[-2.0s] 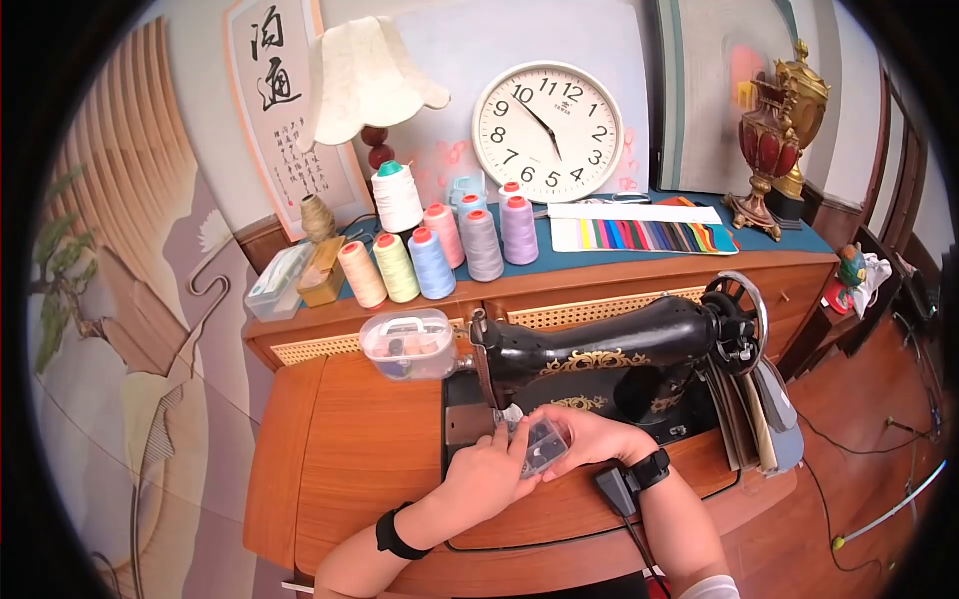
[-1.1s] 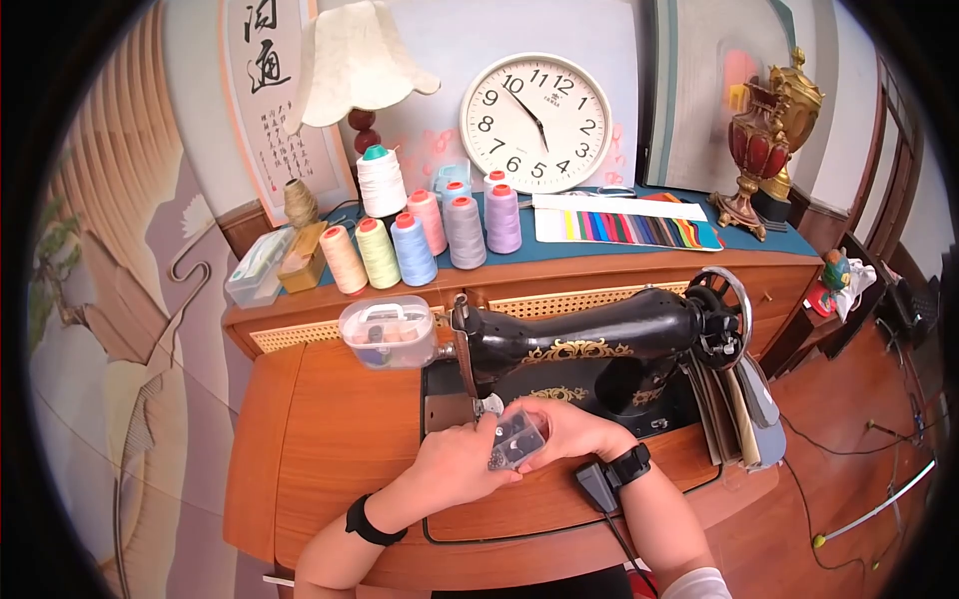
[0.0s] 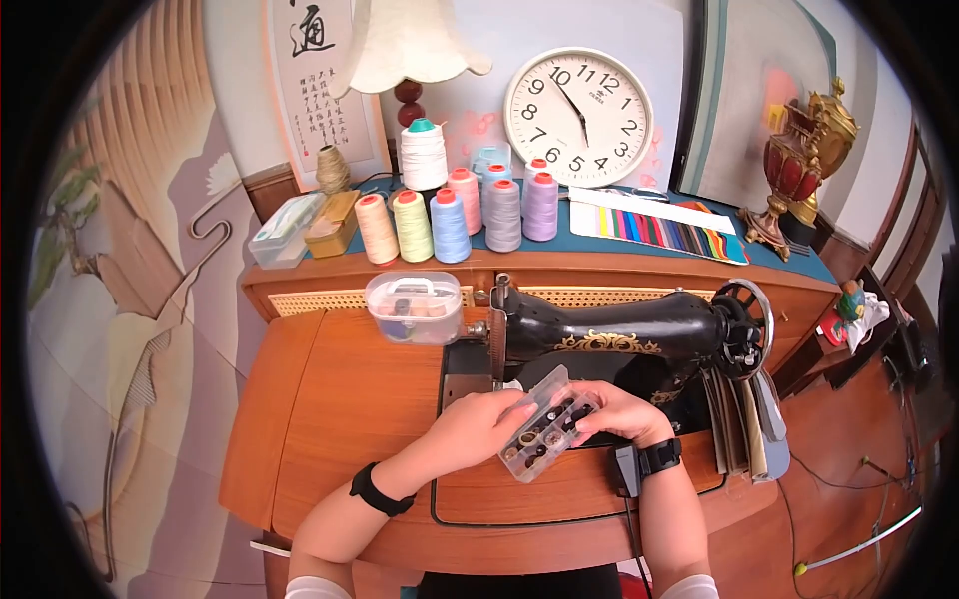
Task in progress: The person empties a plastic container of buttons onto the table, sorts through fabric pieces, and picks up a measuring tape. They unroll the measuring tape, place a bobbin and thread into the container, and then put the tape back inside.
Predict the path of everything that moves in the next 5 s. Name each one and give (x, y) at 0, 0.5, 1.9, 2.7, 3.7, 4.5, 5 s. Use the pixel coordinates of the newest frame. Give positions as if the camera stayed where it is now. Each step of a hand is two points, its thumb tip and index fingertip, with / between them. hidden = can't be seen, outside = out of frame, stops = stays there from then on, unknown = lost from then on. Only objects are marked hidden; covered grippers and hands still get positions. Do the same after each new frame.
clear rectangular compartment box: (545, 430) (500, 434) (440, 386) (417, 378) (428, 365) (439, 373) (445, 370)
bunch of assorted buttons: (547, 436) (506, 451) (436, 408) hidden (402, 445) stops
left hand: (527, 409)/(521, 410) (484, 409)/(477, 418) (431, 362)/(397, 339) (417, 369)/(421, 357) (431, 383)/(438, 376) (435, 377)/(434, 385) (435, 373)/(432, 384)
right hand: (576, 431)/(553, 406) (529, 436)/(522, 427) (429, 421)/(453, 372) (423, 433)/(430, 387) (456, 418)/(448, 376) (476, 419)/(463, 379) (479, 420)/(462, 381)

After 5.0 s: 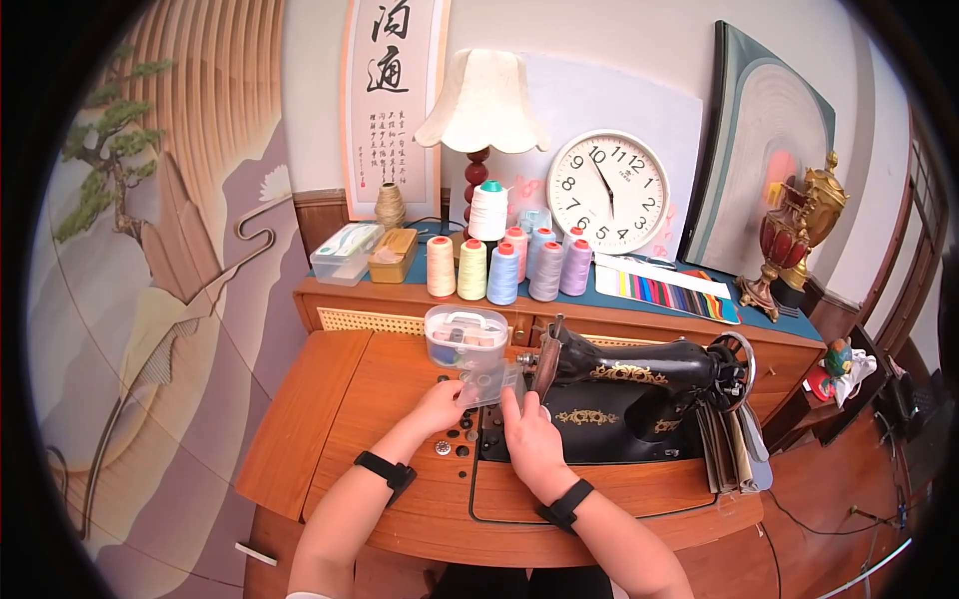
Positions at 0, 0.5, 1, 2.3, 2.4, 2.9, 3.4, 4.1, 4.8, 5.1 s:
clear rectangular compartment box: (490, 385) (493, 386) (511, 386) (588, 405) (585, 406) (587, 402) (590, 403) (583, 404) stops
bunch of assorted buttons: (458, 439) (458, 439) (458, 439) hidden hidden (463, 426) (468, 416) (472, 399) stops
left hand: (479, 387)/(471, 399) (478, 397)/(472, 405) (481, 407)/(479, 404) (505, 437)/(502, 398) (502, 442)/(506, 405) (489, 429)/(480, 390) (489, 435)/(479, 389) (509, 473)/(506, 431) (516, 483)/(515, 436) (510, 495)/(513, 446)
right hand: (517, 427)/(508, 391) (519, 427)/(507, 394) (505, 416)/(538, 379) (637, 419)/(598, 378) (631, 419)/(596, 380) (632, 414)/(596, 380) (634, 414)/(598, 380) (626, 413)/(588, 383) stops

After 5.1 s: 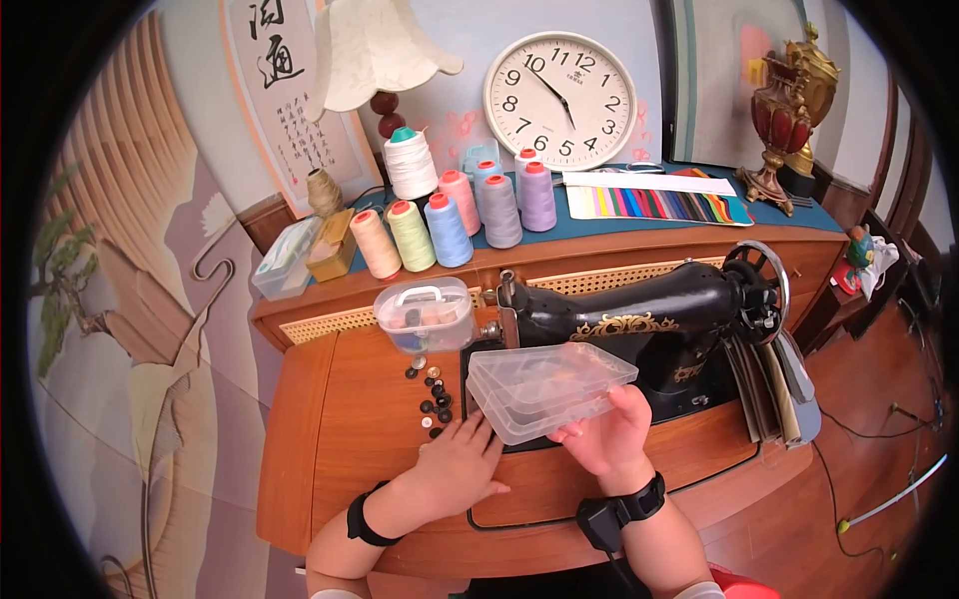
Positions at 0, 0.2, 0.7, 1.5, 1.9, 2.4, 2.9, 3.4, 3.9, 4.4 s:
clear rectangular compartment box: (547, 391) (545, 393) (545, 396) (505, 394) (421, 389) (332, 352) (361, 350) (345, 371) stops
clear oval sewing box with handled lid: (426, 314) (426, 314) (426, 314) (426, 314) (426, 314) (426, 314) (426, 314) (426, 314) (429, 317) (400, 301)
bunch of assorted buttons: (435, 397) (435, 397) (434, 419) (420, 422) stops
left hand: (508, 489)/(501, 430) (502, 473)/(494, 412) (455, 425)/(428, 378) (445, 383)/(458, 352) (385, 387)/(402, 356) (332, 359)/(320, 347) (363, 380)/(344, 352) (414, 345)/(381, 283) (427, 343)/(396, 287) (402, 331)/(356, 277)
right hand: (617, 385)/(563, 349) (615, 387)/(560, 352) (617, 392)/(561, 352) (546, 392)/(528, 372) (527, 403)/(522, 368) (525, 401)/(525, 370) (503, 419)/(520, 424) (493, 429)/(522, 441) stops

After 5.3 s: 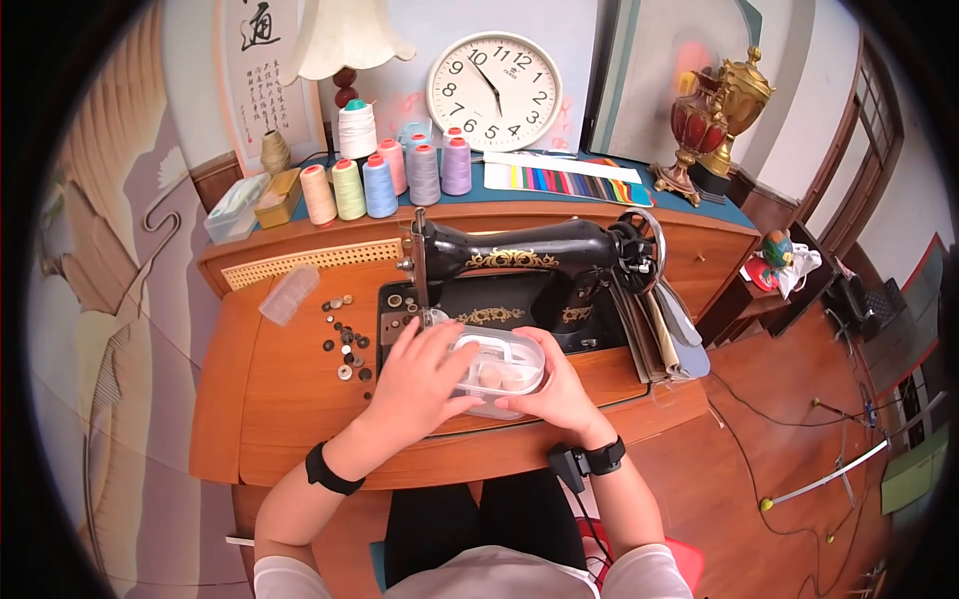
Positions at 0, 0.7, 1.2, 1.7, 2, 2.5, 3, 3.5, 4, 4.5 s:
clear oval sewing box with handled lid: (491, 371) (487, 375) (485, 379) (482, 387) (482, 391) (438, 393) (374, 326) (388, 392) (399, 396) (364, 361)
white oval insert tray: (494, 370) (500, 378) (496, 383) (482, 383) (483, 381) (434, 376) (409, 375) (385, 375) (397, 383) (359, 330)
round green tape measure: hidden hidden hidden hidden hidden hidden (364, 330) (390, 423) (400, 431) hidden
small pink thread spool: hidden hidden hidden hidden (514, 417) (490, 412) (458, 412) (428, 411) (416, 399) (403, 386)
small blue thread spool: hidden hidden hidden hidden (454, 420) (417, 424) (348, 302) (367, 410) (379, 420) (347, 375)
left hand: (474, 402)/(470, 349) (477, 396)/(469, 397) (471, 404)/(464, 395) (472, 344)/(472, 327) (450, 332)/(452, 305) (369, 331)/(377, 312) (322, 291)/(335, 288) (350, 379)/(348, 338) (366, 420)/(349, 339) (332, 357)/(320, 327)
right hand: (496, 405)/(514, 334) (498, 410)/(515, 342) (494, 420)/(510, 345) (496, 415)/(544, 315) (513, 405)/(540, 314) (465, 372)/(486, 312) (411, 290)/(378, 311) (410, 396)/(444, 329) (422, 416)/(458, 327) (408, 323)/(417, 305)

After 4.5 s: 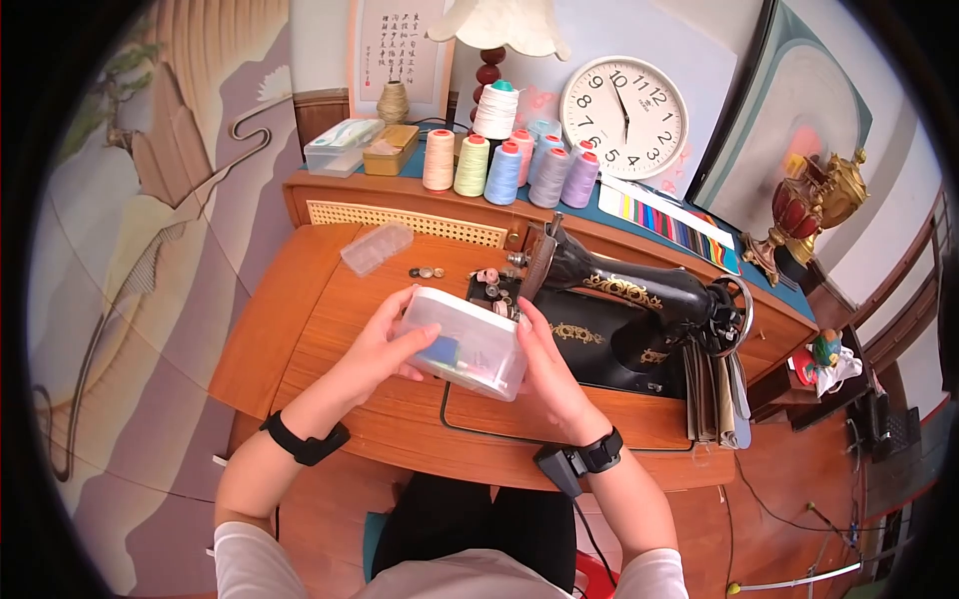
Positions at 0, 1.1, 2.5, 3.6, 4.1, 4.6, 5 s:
clear oval sewing box with handled lid: (463, 341) (423, 277) (468, 256) (431, 253) (468, 296) (451, 339) (386, 240)
white oval insert tray: (468, 308) (535, 283) (557, 306) (547, 303) (468, 350) (483, 303) (504, 299)
small pink thread spool: (479, 374) (431, 307) (498, 339) stops
small blue thread spool: (439, 349) (398, 268) hidden hidden hidden hidden (524, 245)
left hand: (437, 328)/(422, 292) (404, 239)/(404, 232) (483, 233)/(471, 193) (433, 275)/(411, 208) (439, 326)/(428, 264) (423, 342)/(411, 274) (365, 243)/(333, 198)
right hand: (525, 319)/(525, 302) (577, 313)/(567, 316) (601, 338)/(582, 316) (588, 347)/(583, 349) (545, 395)/(549, 398) (532, 347)/(529, 320) (553, 329)/(546, 326)

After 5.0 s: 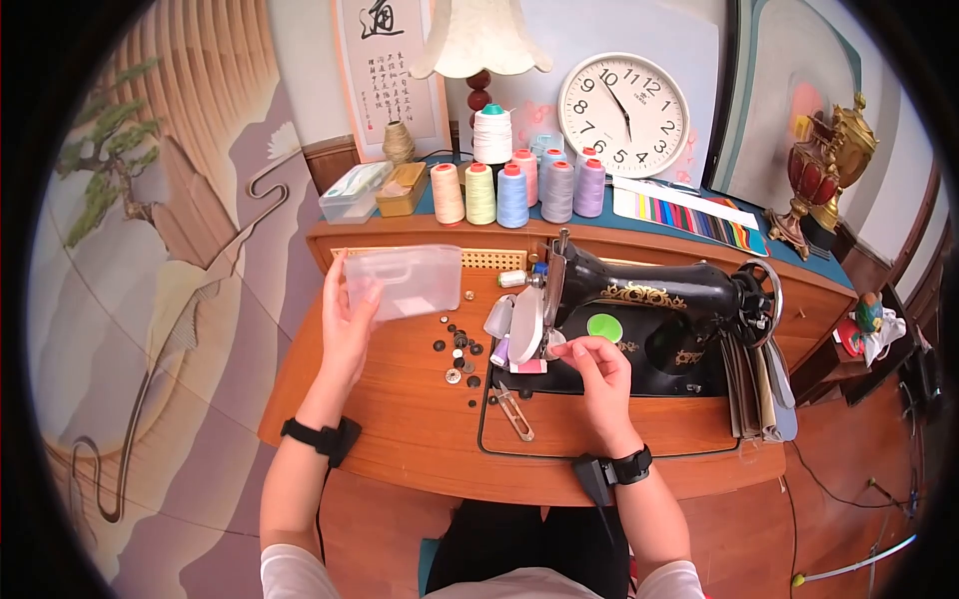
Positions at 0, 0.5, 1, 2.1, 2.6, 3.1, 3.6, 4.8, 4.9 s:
white oval insert tray: (526, 325) (524, 328) (490, 302) (451, 287) stops
metal thread snips: (514, 413) (514, 413) (514, 413) (514, 413) (515, 408) (513, 401) (581, 371) (596, 359) (596, 359)
left hand: (380, 292)/(345, 252) (402, 310)/(372, 265) (406, 317)/(396, 287) (420, 339)/(414, 298) (446, 373)/(450, 351) (459, 385)/(474, 352) (503, 337)/(514, 307) (472, 311)/(473, 295) (482, 309)/(478, 292)
right hand: (574, 349)/(567, 347) (529, 377)/(526, 346) (478, 331)/(479, 325) (470, 369)/(467, 356) (518, 402)/(535, 397) (519, 423)/(529, 411) (584, 380)/(608, 375) (595, 371)/(607, 368) (595, 370)/(610, 368)

